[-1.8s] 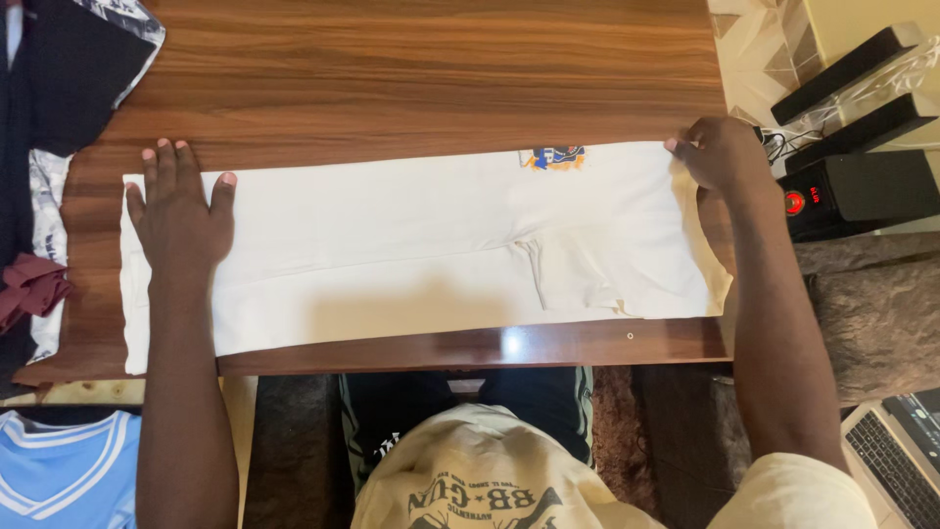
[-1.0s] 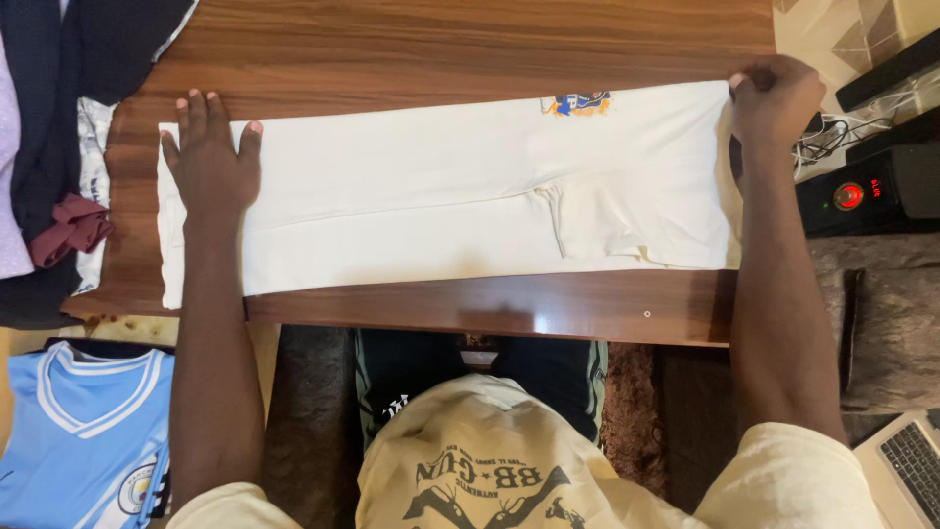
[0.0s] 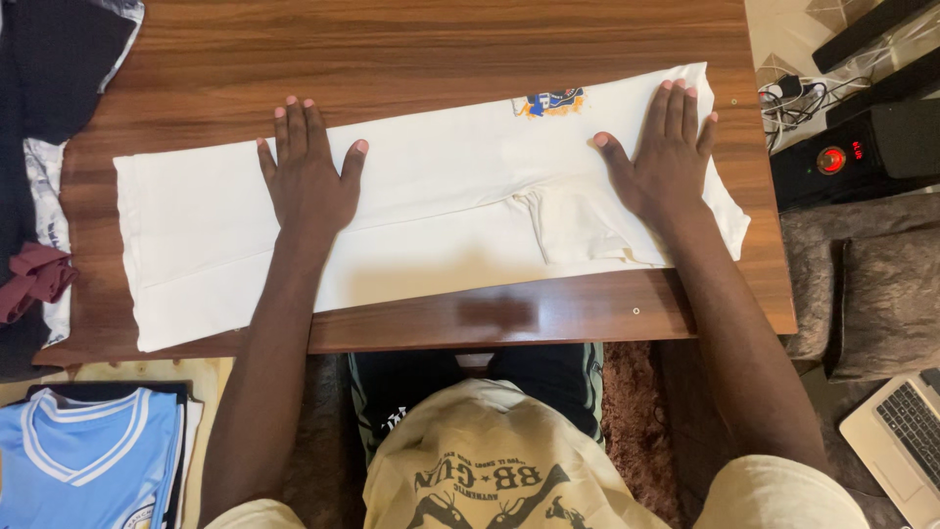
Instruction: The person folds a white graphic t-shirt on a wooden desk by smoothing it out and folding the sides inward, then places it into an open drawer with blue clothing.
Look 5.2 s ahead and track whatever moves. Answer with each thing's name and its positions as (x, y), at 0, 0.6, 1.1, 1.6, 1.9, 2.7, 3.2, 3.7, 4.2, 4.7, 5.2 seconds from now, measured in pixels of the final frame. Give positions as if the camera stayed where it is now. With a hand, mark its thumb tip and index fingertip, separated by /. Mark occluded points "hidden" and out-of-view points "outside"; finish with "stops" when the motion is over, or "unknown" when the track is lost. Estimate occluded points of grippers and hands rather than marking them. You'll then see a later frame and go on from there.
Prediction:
white graphic t-shirt: (426, 206) (426, 206) (426, 206) (413, 198) (429, 201) (428, 201) (457, 209) stops
left hand: (363, 142)/(305, 106) (475, 214)/(450, 146) (499, 246)/(486, 190) (535, 236)/(545, 230) (526, 238)/(538, 237) (524, 266)/(536, 247) (633, 141)/(647, 120) (677, 122)/(684, 81) (496, 191)/(486, 131) (384, 228)/(343, 174) (261, 278)/(196, 237)
right hand: (597, 136)/(673, 86) (548, 212)/(571, 145) (542, 255)/(539, 200) (661, 267)/(657, 246) (683, 268)/(684, 253) (704, 267)/(692, 250) (621, 170)/(665, 116) (624, 178)/(678, 138) (650, 189)/(704, 142) (408, 216)/(430, 145) (251, 299)/(268, 208)

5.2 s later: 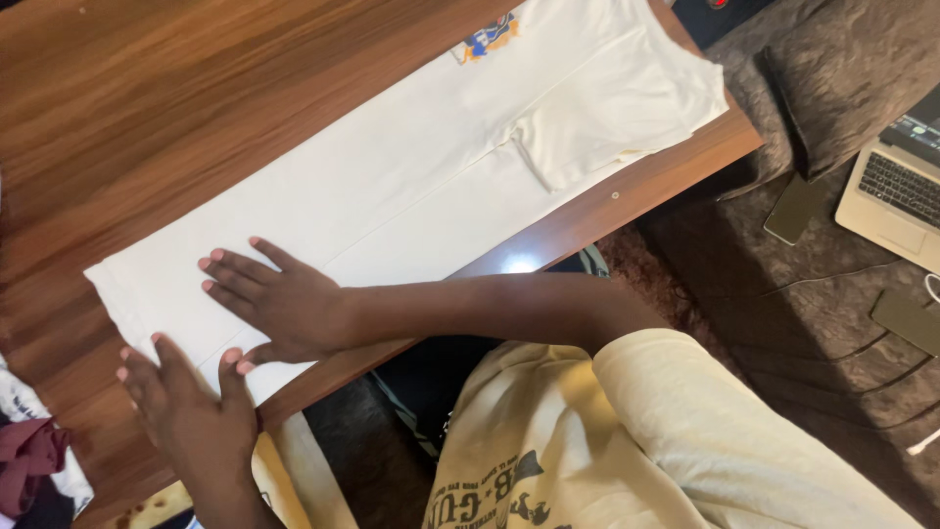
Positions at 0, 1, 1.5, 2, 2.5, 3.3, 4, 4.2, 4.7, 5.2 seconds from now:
white graphic t-shirt: (416, 184) (404, 208) (403, 214) (504, 150) (509, 127) (507, 131) (513, 127) (514, 127) (508, 135) (507, 135)
left hand: (239, 348)/(156, 341) (193, 398)/(173, 402) (238, 373)/(141, 393) (403, 307)/(360, 282) (384, 310)/(383, 296) (381, 310)/(379, 297) (284, 105)/(274, 91) (298, 115)/(293, 102) (295, 112)/(286, 105) (303, 118)/(284, 113)
right hand: (239, 372)/(212, 280) (122, 387)/(163, 312) (142, 323)/(140, 292) (427, 141)/(435, 125) (458, 144)/(462, 113) (488, 202)/(486, 100) (430, 64)/(439, 47) (435, 42)/(439, 38) (426, 49)/(429, 41) (427, 61)/(433, 47)

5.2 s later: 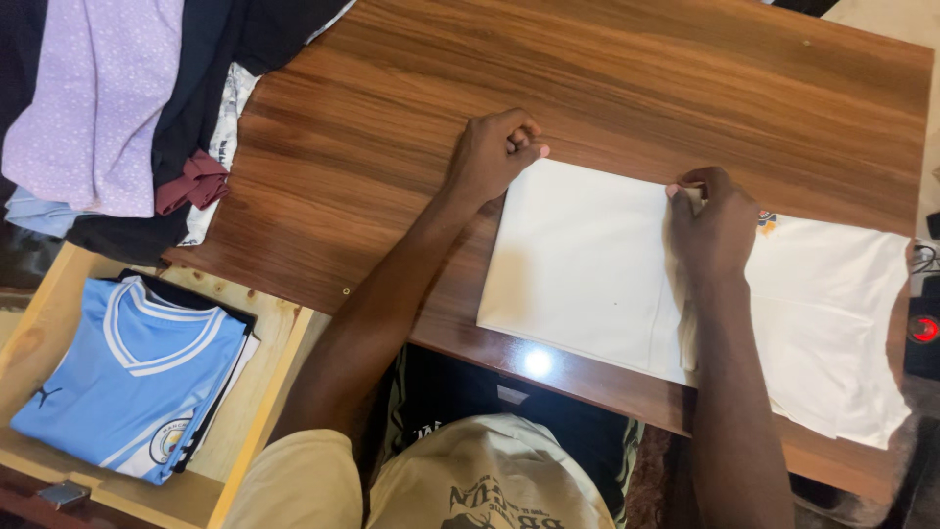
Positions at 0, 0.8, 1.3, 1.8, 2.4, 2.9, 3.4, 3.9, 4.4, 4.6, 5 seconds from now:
white graphic t-shirt: (683, 291) (718, 288) (718, 288) (708, 301) (698, 303) (711, 285) (669, 267) (630, 204) (647, 223) stops
left hand: (545, 151)/(534, 136) (606, 204)/(599, 158) (568, 211)/(552, 149) (508, 346)/(513, 336) (536, 368)/(537, 350) (605, 322)/(611, 261) (633, 279)/(661, 203) (576, 239)/(553, 174) (542, 305)/(507, 235) (580, 351)/(554, 272) (646, 452)/(639, 361)
right hand: (671, 188)/(686, 182) (586, 234)/(649, 181) (617, 283)/(643, 238) (667, 386)/(661, 370) (657, 369)/(661, 355) (694, 302)/(793, 266) (685, 282)/(763, 245) (660, 146)/(666, 97) (505, 191)/(527, 128) (523, 190)/(542, 131) (610, 237)/(666, 178)

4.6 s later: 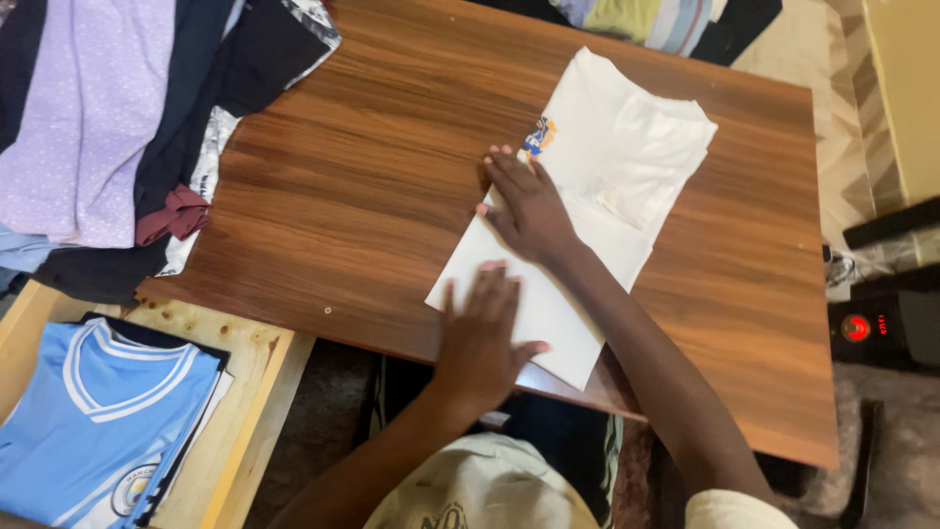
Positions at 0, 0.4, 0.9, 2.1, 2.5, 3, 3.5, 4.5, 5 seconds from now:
left hand: (546, 344)/(516, 277) (617, 431)/(599, 348) (594, 217)/(571, 212) (606, 141)/(582, 103) (586, 102)/(550, 66) (622, 123)/(589, 90) (573, 122)/(543, 82) (572, 278)/(545, 226) (547, 346)/(527, 282)
right hand: (482, 209)/(493, 159) (560, 245)/(599, 192) (608, 210)/(643, 180) (616, 164)/(669, 140) (618, 146)/(673, 120) (588, 157)/(623, 121) (601, 148)/(638, 117) (554, 302)/(591, 248) (556, 375)/(595, 305)

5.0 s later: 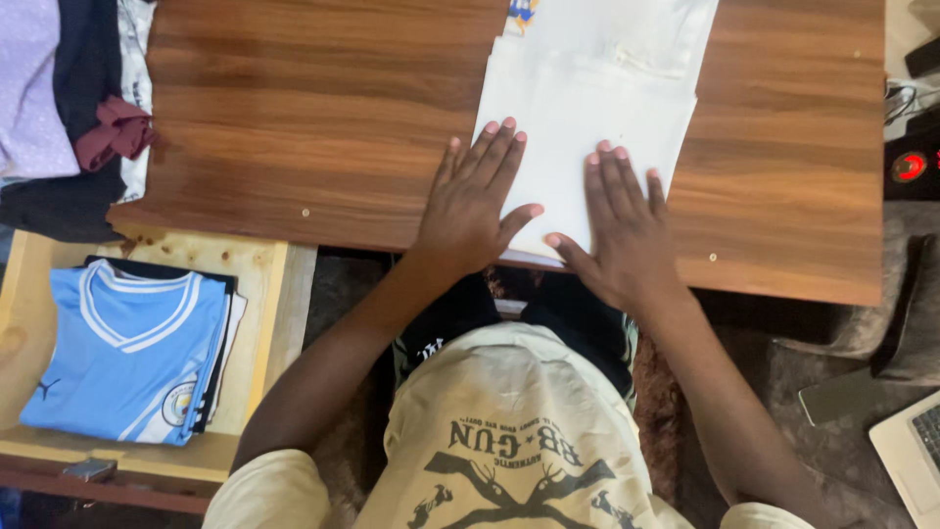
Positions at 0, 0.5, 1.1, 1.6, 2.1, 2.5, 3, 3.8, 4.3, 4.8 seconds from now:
white graphic t-shirt: (585, 96) (592, 167) (600, 119) (569, 109) (575, 102) (578, 104) (591, 94) (591, 94) (585, 86) (586, 77)
left hand: (539, 209)/(517, 137) (464, 244)/(494, 226) (465, 155)/(469, 143) (510, 14)/(485, 15) (514, 10)/(491, 9) (514, 21)/outside (590, 182)/(546, 104) outside (672, 92)/(619, 149) (672, 133)/(626, 182)
right hand: (550, 240)/(597, 159) (668, 282)/(630, 269) (767, 175)/(764, 166) (681, 38)/(679, 42) (689, 32)/(696, 32) (663, 65)/(707, 17) (549, 213)/(586, 128) (519, 229)/(556, 155) (660, 194)/(708, 144) (663, 174)/(707, 132)

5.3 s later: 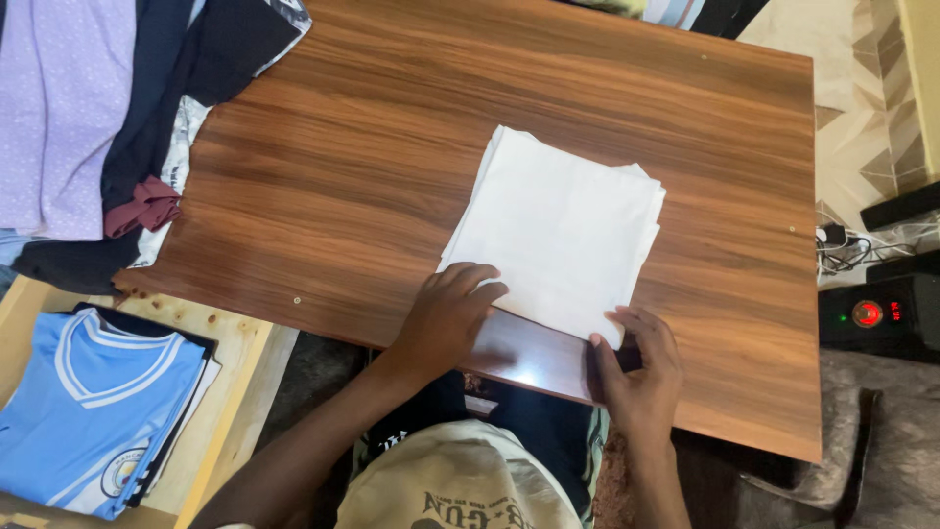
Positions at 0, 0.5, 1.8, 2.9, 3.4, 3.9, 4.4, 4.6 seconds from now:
white graphic t-shirt: (558, 235) (505, 226) (512, 209) stops
left hand: (492, 307)/(500, 287) (456, 284)/(462, 261) (499, 297)/(503, 292) (474, 290)/(475, 284) (469, 290)/(470, 282) (515, 305)/(505, 247) (492, 336)/(454, 256) (483, 329)/(443, 255)
right hand: (595, 339)/(611, 315) (501, 324)/(507, 302) (537, 312)/(538, 301) (531, 318)/(531, 304) (539, 314)/(538, 297) (505, 327)/(522, 262) (482, 348)/(517, 272) (476, 350)/(513, 276)

